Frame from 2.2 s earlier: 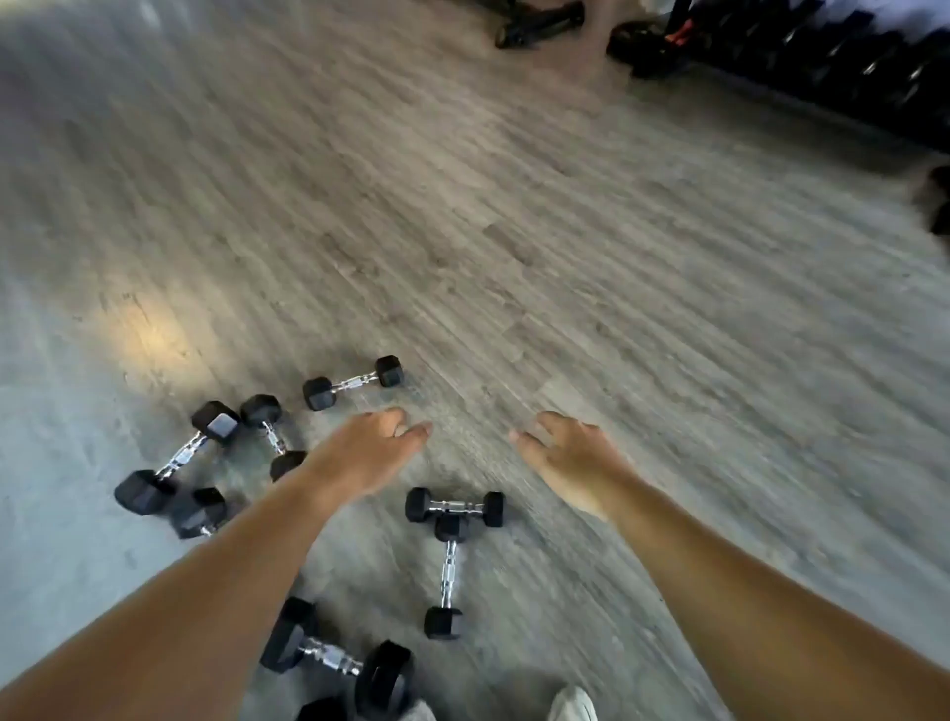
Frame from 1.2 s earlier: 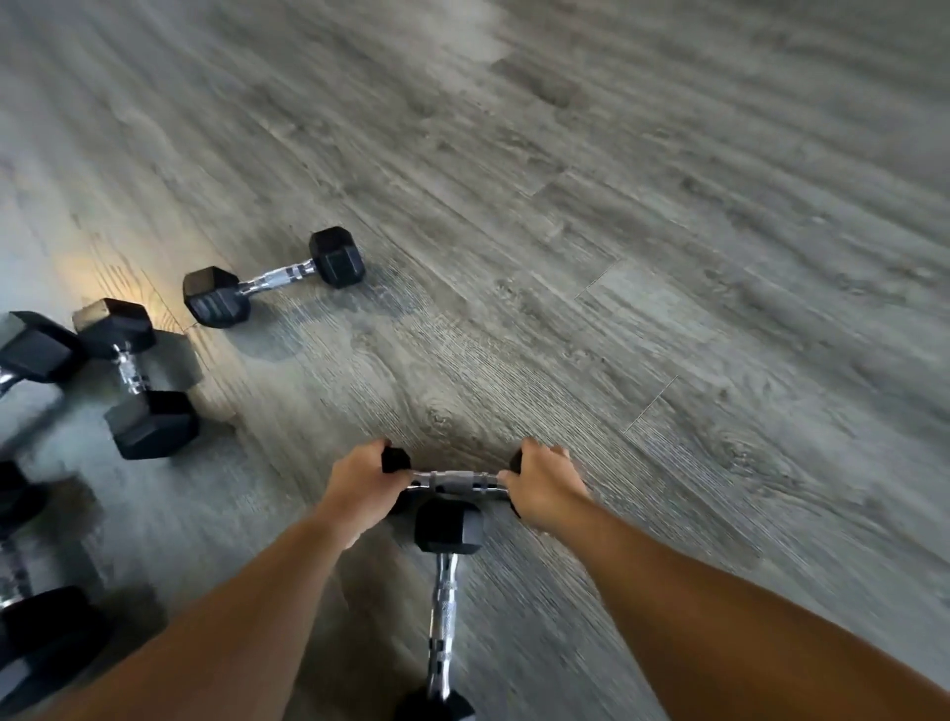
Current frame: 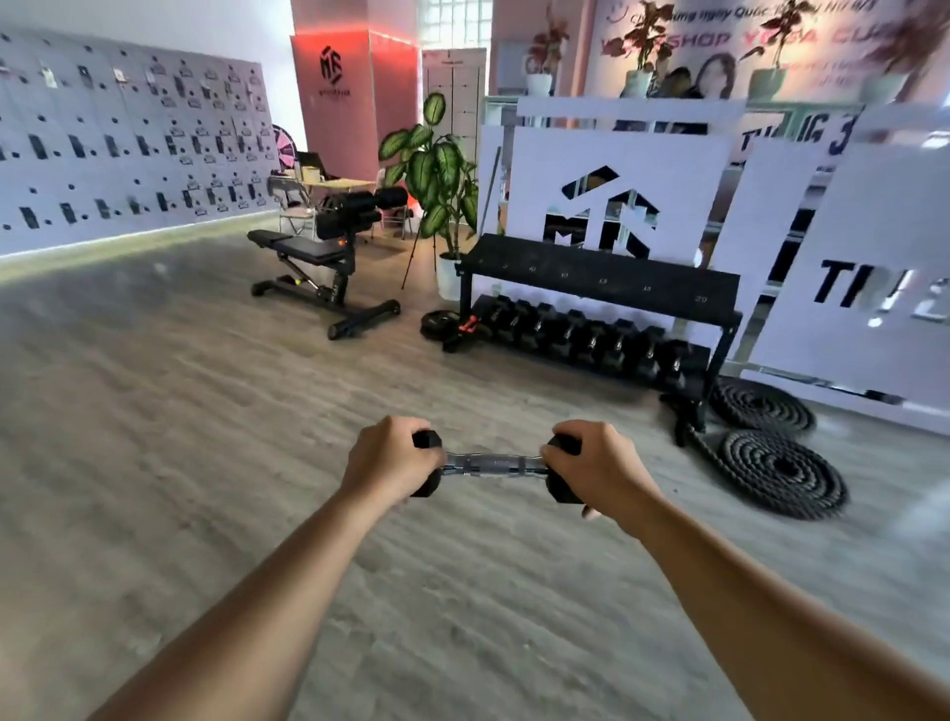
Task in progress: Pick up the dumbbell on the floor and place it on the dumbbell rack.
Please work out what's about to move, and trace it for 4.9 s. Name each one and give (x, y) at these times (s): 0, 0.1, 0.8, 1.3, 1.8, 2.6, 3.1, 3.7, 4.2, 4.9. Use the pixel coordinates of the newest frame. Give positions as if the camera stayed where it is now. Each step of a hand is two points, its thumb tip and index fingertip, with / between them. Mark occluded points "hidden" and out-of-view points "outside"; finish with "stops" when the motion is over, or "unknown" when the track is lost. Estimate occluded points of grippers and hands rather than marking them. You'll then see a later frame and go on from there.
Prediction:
small black hex dumbbell: (494, 465) (494, 420) (533, 265) (507, 237) (501, 218) (489, 216) (485, 238) (480, 247) (480, 235) hidden
left hand: (440, 454)/(436, 459) (449, 408)/(444, 414) (507, 271)/(506, 273) (489, 239)/(489, 241) (489, 223)/(485, 225) (481, 220)/(478, 222) (477, 246)/(474, 249) (469, 256)/(464, 260) (449, 228)/(443, 234) (408, 233)/(405, 246)
right hand: (549, 448)/(555, 465) (547, 404)/(552, 416) (561, 274)/(558, 279) (526, 238)/(527, 241) (516, 221)/(518, 222) (500, 219)/(503, 219) (493, 238)/(494, 238) (488, 247)/(489, 247) (459, 223)/(458, 227) (411, 223)/(403, 232)

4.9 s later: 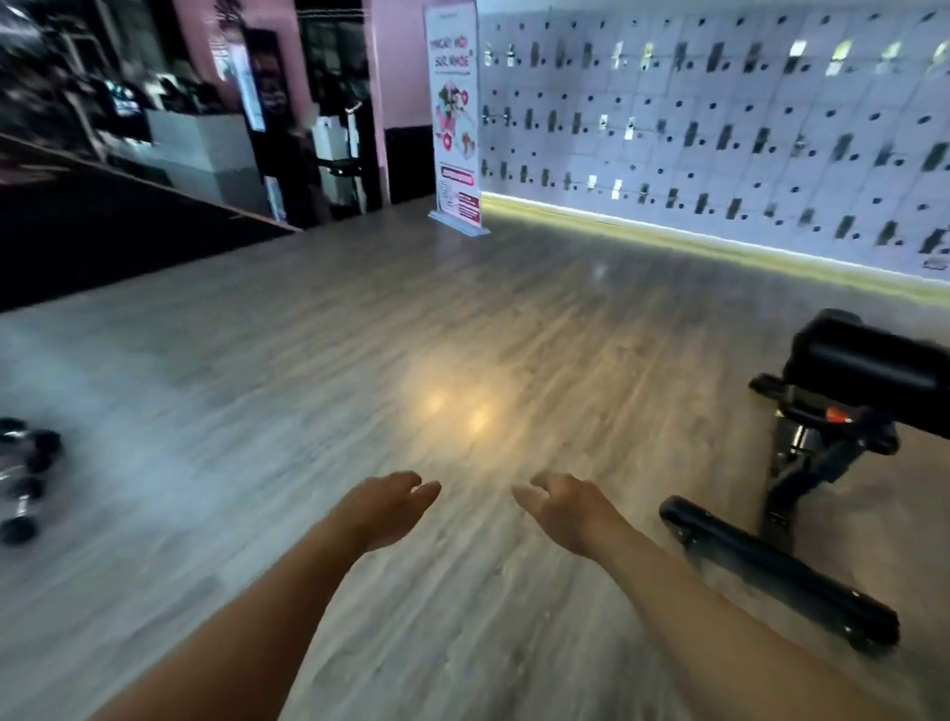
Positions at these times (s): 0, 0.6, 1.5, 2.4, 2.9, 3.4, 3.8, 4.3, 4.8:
left hand: (417, 478)/(402, 493) outside outside outside outside outside outside outside outside
right hand: (494, 478)/(513, 474) (10, 404)/(69, 396) outside outside outside outside outside outside outside

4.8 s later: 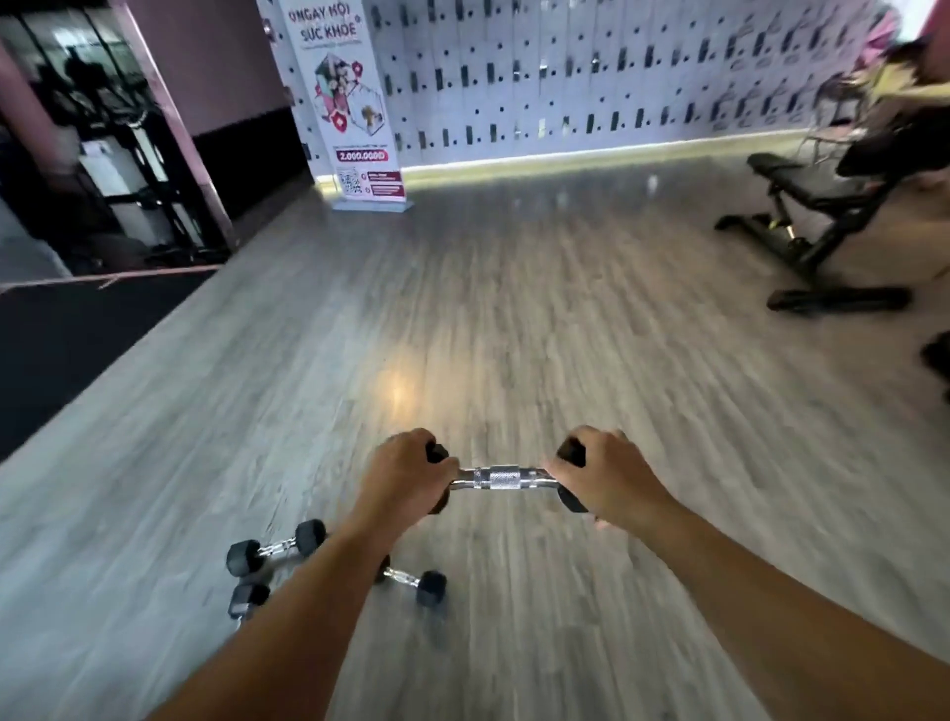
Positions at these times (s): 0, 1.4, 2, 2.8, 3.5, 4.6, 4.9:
small black hex dumbbell: (505, 477) outside outside outside outside outside outside
left hand: (459, 455)/(448, 465) outside outside outside outside outside outside
right hand: (557, 455)/(577, 464) outside outside outside outside outside outside

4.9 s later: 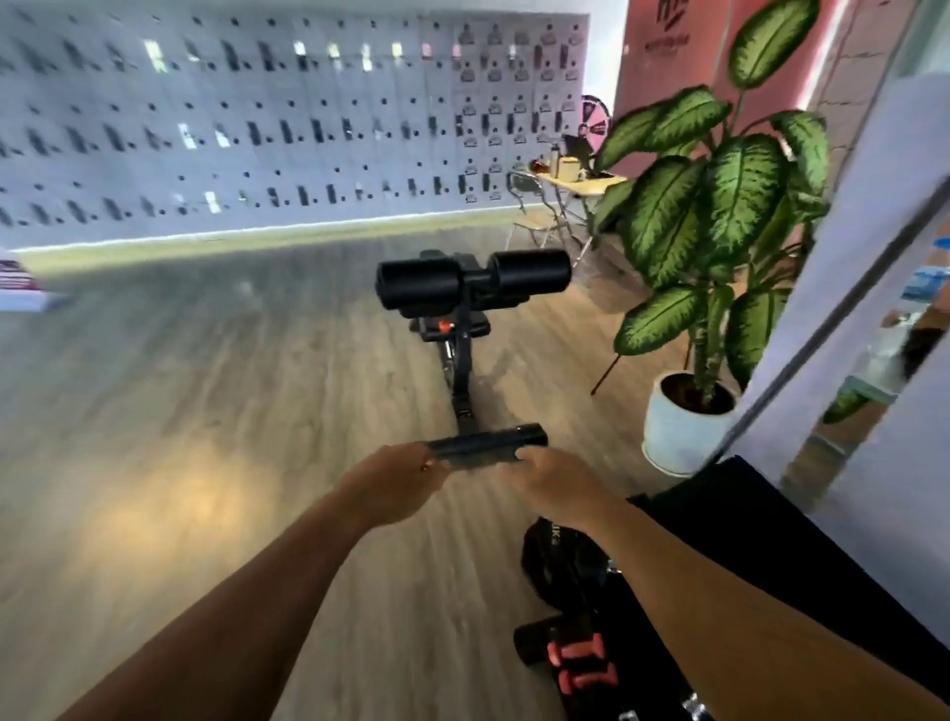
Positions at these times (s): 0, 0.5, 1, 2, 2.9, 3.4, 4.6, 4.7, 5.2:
left hand: (443, 461)/(435, 472) outside unknown
right hand: (495, 459)/(510, 460) outside unknown

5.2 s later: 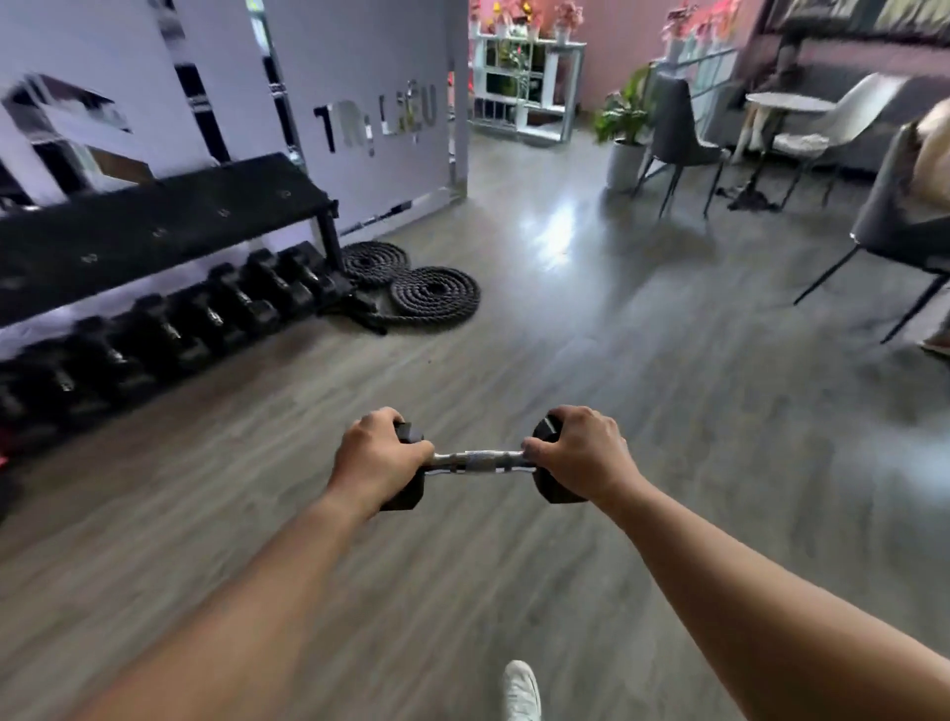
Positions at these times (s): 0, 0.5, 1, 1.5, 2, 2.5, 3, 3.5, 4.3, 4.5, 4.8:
medium black hex dumbbell: (479, 462) (287, 338) (157, 270) (104, 223) (22, 221) (25, 255) (42, 265) (8, 227) hidden hidden hidden
left hand: (425, 445)/(411, 441) (233, 334)/(216, 334) (110, 270)/(98, 273) (64, 219)/(54, 221) outside outside (25, 251)/(34, 243) outside outside outside (56, 474)/(103, 535)
right hand: (525, 442)/(549, 448) (308, 307)/(329, 305) (177, 248)/(193, 246) (121, 206)/(137, 205) (47, 211)/(63, 215) (42, 246)/(56, 249) (65, 256)/(76, 258) outside/(20, 206) outside outside outside

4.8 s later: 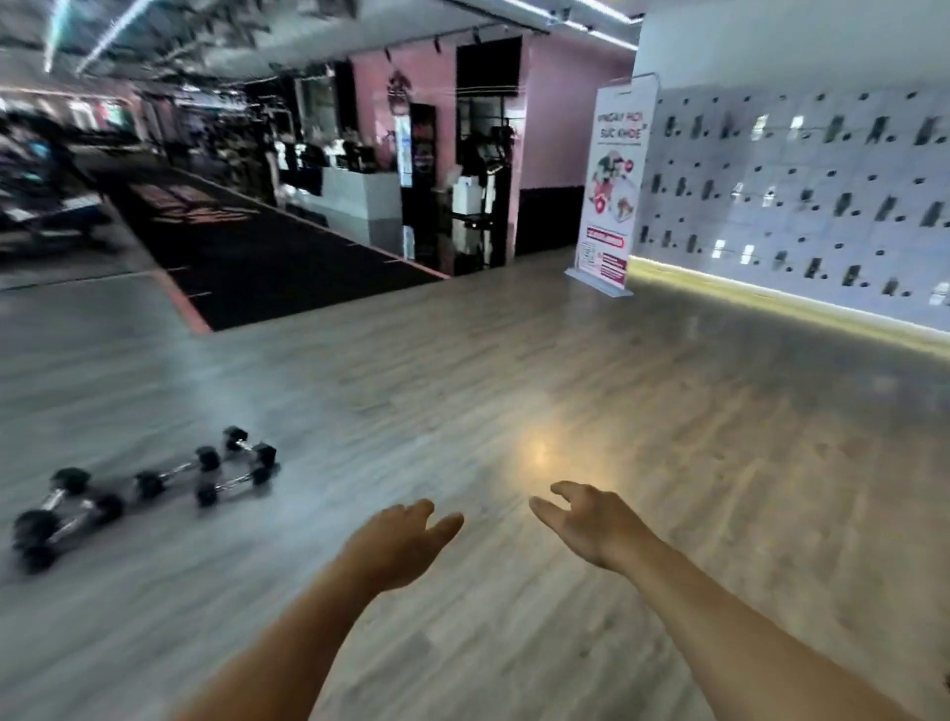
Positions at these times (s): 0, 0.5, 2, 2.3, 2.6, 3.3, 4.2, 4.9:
medium black hex dumbbell: (235, 483) (235, 483) (235, 483) (235, 483) (229, 486) (223, 462) (265, 306) (416, 421)
left hand: (456, 513)/(432, 510) (226, 433)/(214, 451) (165, 407)/(171, 409) (199, 460)/(190, 469) (209, 485)/(202, 493) (206, 461)/(199, 464) (252, 292)/(250, 291) (417, 381)/(418, 376)
right hand: (526, 495)/(545, 486) (294, 405)/(319, 406) (208, 389)/(221, 391) (231, 452)/(243, 450) (238, 473)/(248, 472) (240, 453)/(248, 453) (281, 303)/(283, 308) (413, 424)/(406, 435)

